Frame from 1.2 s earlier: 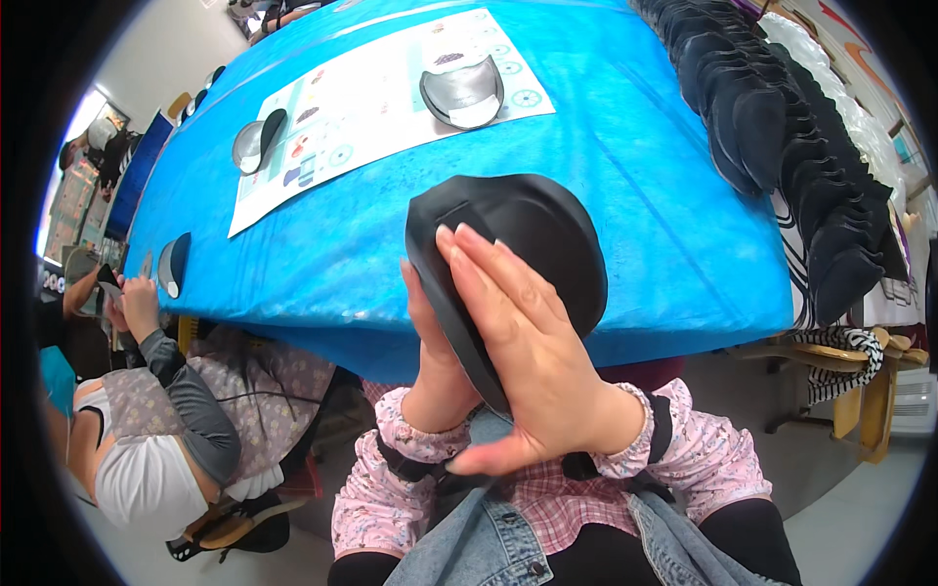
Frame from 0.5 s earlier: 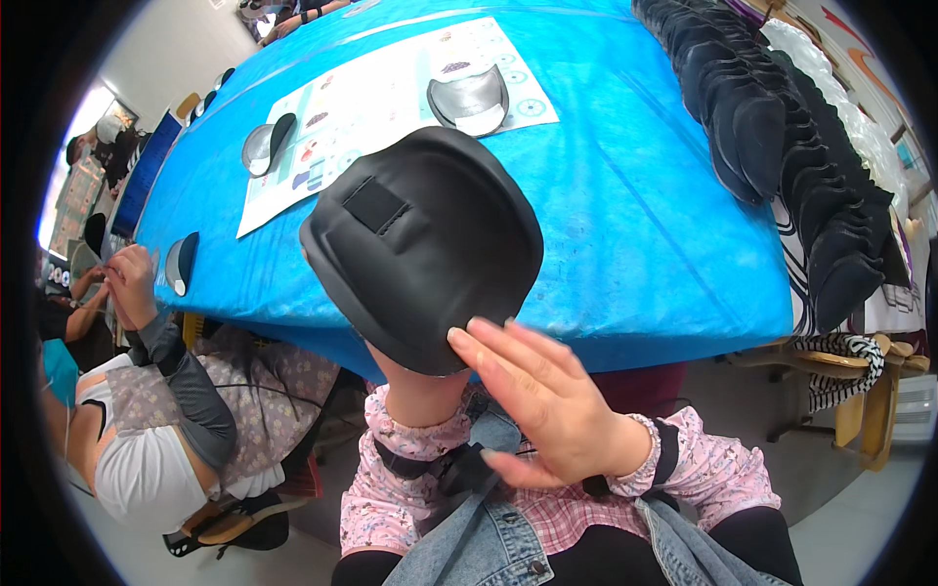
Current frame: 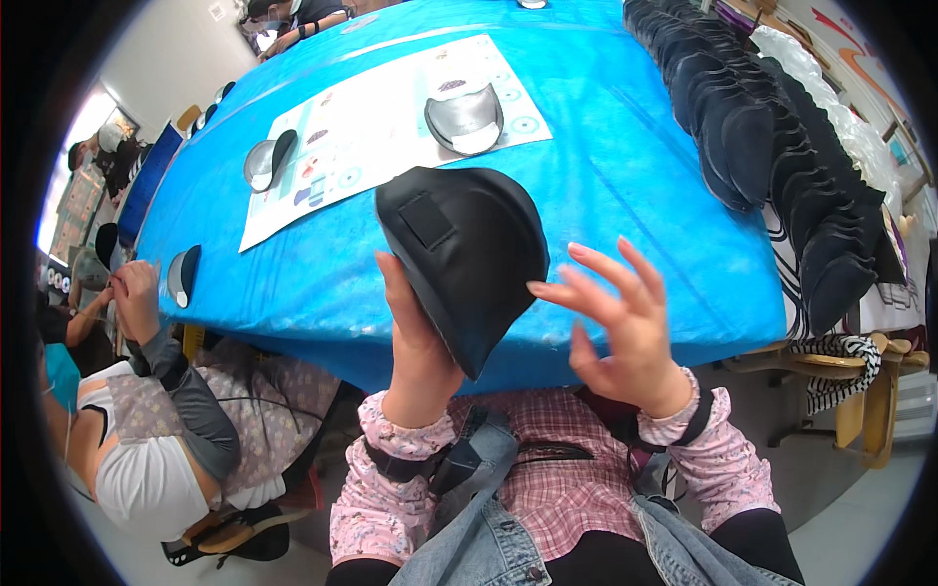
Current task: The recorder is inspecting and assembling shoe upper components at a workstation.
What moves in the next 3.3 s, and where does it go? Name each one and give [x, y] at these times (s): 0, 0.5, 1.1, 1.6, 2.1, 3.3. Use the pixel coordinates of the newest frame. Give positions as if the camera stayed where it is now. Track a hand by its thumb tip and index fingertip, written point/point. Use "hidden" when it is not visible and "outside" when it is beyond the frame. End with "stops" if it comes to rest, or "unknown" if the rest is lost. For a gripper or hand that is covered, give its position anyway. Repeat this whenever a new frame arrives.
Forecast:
black curved shoe heel piece: [466, 261] [536, 361] [776, 155] [615, 131] [585, 126] [716, 130]
left hand: [358, 265]/[436, 212] [479, 302]/[540, 310] [502, 292]/[549, 296] [502, 292]/[539, 296] [501, 316]/[509, 283] [309, 196]/[268, 170]
right hand: [586, 306]/[567, 260] [565, 321]/[568, 306] [788, 95]/[801, 125] [664, 163]/[690, 132] [581, 162]/[616, 111] [694, 124]/[720, 81]

